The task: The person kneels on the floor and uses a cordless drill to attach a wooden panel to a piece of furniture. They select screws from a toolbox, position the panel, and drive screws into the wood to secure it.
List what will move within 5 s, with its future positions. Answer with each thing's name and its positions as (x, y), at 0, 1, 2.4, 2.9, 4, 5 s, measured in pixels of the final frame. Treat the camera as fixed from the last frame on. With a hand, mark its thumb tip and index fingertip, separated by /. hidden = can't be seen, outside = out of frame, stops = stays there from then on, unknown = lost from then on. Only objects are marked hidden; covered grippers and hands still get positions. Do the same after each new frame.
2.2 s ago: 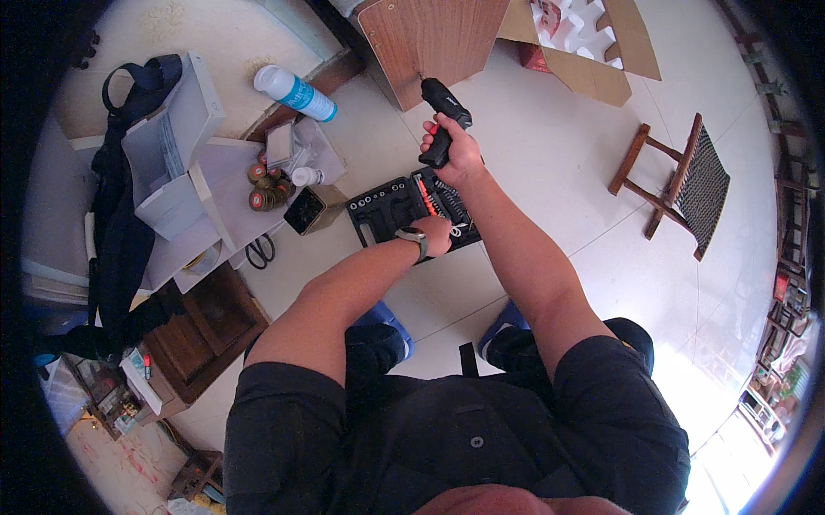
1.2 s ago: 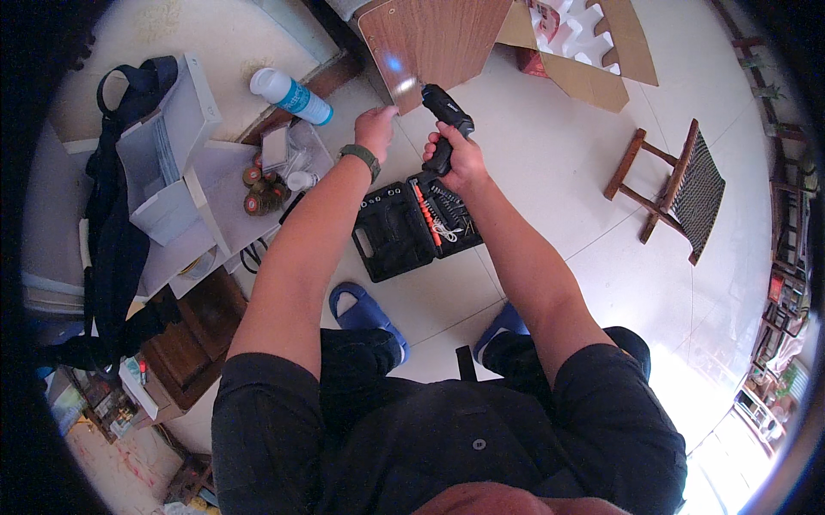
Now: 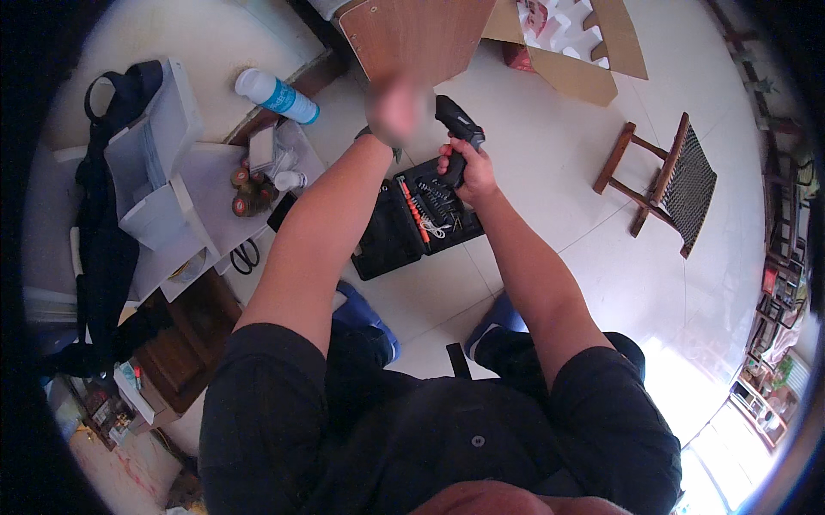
black cordless drill: (460, 130) (475, 131) (483, 134) (495, 137) (456, 149) (451, 141)
left hand: (415, 92)/(419, 84) (419, 90)/(420, 79) (425, 102)/(432, 102) (439, 180)/(429, 178) (404, 102)/(418, 102) (411, 91)/(422, 93)
right hand: (456, 141)/(452, 137) (470, 142)/(468, 141) (477, 144)/(475, 143) (486, 145)/(486, 143) (449, 166)/(450, 163) (437, 156)/(441, 153)

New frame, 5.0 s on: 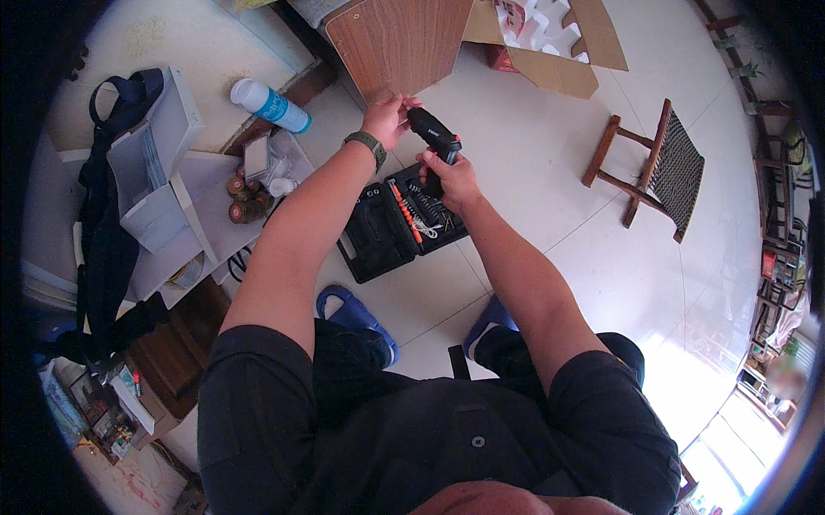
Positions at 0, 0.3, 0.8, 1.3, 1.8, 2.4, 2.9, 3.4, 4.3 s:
black cordless drill: (438, 140) (436, 136) (433, 132) (436, 129) (430, 132) (428, 131) (431, 128) (428, 126) (407, 126)
small metal screw: hidden hidden hidden (398, 86) (394, 88) (393, 87) (398, 86) (396, 85) (373, 89)
left hand: (398, 95)/(409, 97) (399, 91)/(408, 92) (400, 85)/(408, 88) (375, 92)/(378, 102) (372, 64)/(379, 68) (382, 65)/(386, 72) (387, 77)/(386, 79) (384, 92)/(389, 82) (368, 89)/(372, 84)
right hand: (426, 155)/(429, 153) (422, 152)/(428, 148) (419, 149)/(426, 145) (422, 145)/(428, 139) (413, 151)/(418, 145) (416, 149)/(420, 141) (417, 147)/(421, 138) (419, 144)/(423, 136) (394, 146)/(399, 137)

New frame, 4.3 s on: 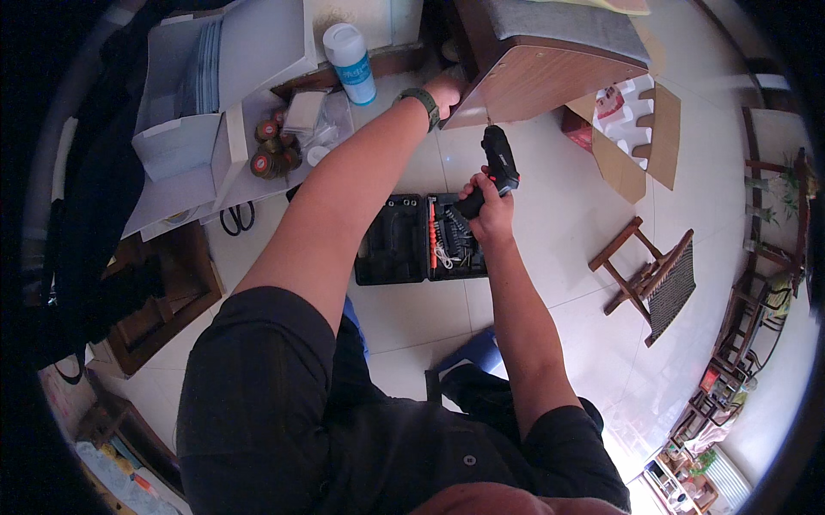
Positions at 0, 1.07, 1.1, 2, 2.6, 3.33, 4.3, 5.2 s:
black cordless drill: (498, 165) (512, 167) (517, 169) (516, 165) (512, 162) (519, 161) (604, 292) (609, 311)
small metal screw: (487, 112) (505, 118) (511, 121) (508, 116) (504, 114) hidden hidden hidden
left hand: (462, 98)/(468, 95) (479, 107)/(486, 100) (489, 111)/(495, 105) (492, 102)/(496, 101) (474, 110)/(485, 104) (495, 102)/(499, 104) (483, 88)/(485, 93) (478, 83)/(483, 87)
right hand: (478, 177)/(484, 169) (494, 179)/(500, 170) (501, 181)/(508, 173) (497, 176)/(503, 167) (493, 172)/(499, 164) (499, 174)/(506, 165) (579, 337)/(587, 304) (586, 346)/(598, 327)

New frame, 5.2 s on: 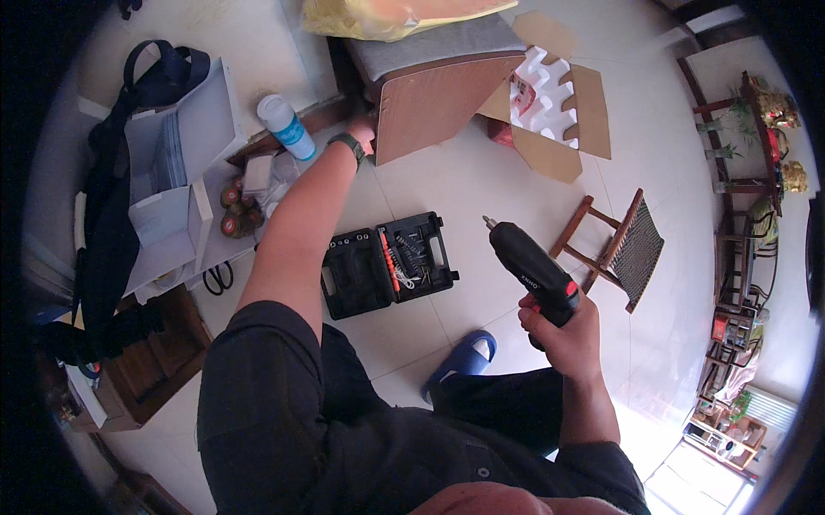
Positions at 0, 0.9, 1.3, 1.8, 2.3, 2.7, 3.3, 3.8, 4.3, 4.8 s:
black cordless drill: (538, 276) (473, 326) (476, 333) (472, 355) (461, 379) (454, 377) (436, 372) (409, 376) (408, 408) (380, 405)
left hand: (387, 117)/(393, 118) (399, 140)/(379, 135) (398, 137)/(375, 139) (383, 152)/(369, 139) (381, 233)/(377, 227) (436, 246)/(450, 243) (393, 309)/(395, 306) (348, 354)/(345, 357) (341, 334)/(346, 322) (343, 321)/(339, 313)
right hand: (525, 314)/(533, 294) (497, 355)/(492, 316) (498, 362)/(500, 327) (500, 374)/(499, 351) (492, 382)/(485, 369) (483, 394)/(469, 363) (463, 369)/(446, 358) (432, 368)/(423, 361) (434, 412)/(419, 390) (404, 420)/(392, 393)

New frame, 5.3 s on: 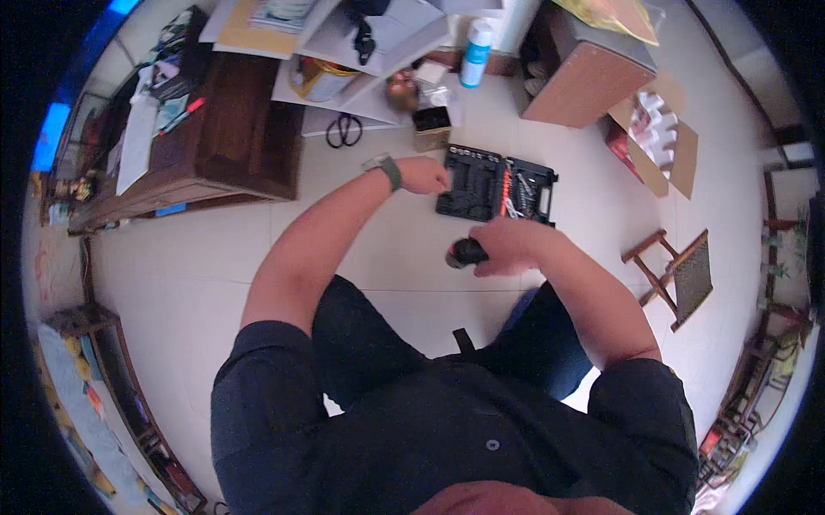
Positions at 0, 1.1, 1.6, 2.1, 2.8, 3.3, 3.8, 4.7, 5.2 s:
black cordless drill: (468, 251) (451, 198) (471, 195) (456, 198) (458, 199) (462, 197) (459, 197) (465, 199) (467, 198)
left hand: (446, 195)/(443, 195) (435, 196)/(443, 179) (452, 209)/(463, 191) (433, 192)/(433, 180) (428, 210)/(427, 204) (434, 210)/(431, 208) (429, 208)/(428, 205) (447, 214)/(440, 196) (451, 215)/(449, 199)
right hand: (482, 276)/(483, 253) (536, 203)/(543, 180) (569, 212)/(574, 187) (565, 214)/(570, 188) (561, 210)/(566, 184) (559, 211)/(564, 184) (557, 209)/(562, 183) stops

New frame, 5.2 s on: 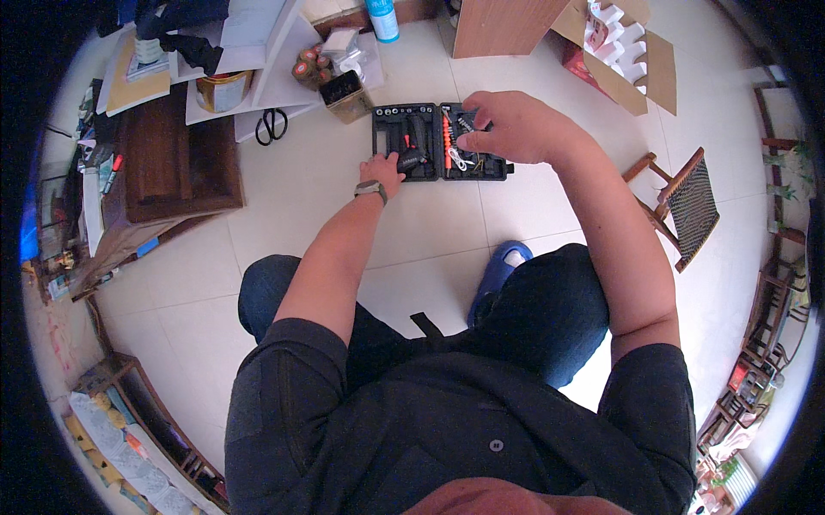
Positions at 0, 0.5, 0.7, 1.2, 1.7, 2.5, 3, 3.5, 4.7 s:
black cordless drill: (412, 154) (397, 141) (395, 151) (407, 150) (415, 153) (410, 153) (406, 159) (406, 159) hidden
left hand: (398, 176)/(393, 160) (387, 150)/(381, 141) (384, 141)/(371, 151) (416, 135)/(398, 127) (432, 142)/(414, 132) (413, 143)/(393, 130) (376, 159)/(368, 156) (386, 155)/(373, 161) (413, 139)/(398, 140)
right hand: (465, 143)/(472, 109) (442, 131)/(454, 99) (443, 127)/(453, 95) (448, 133)/(459, 99) (482, 128)/(489, 100) (471, 123)/(480, 99) (493, 165)/(506, 160) (493, 172)/(497, 158) (444, 174)/(454, 155)

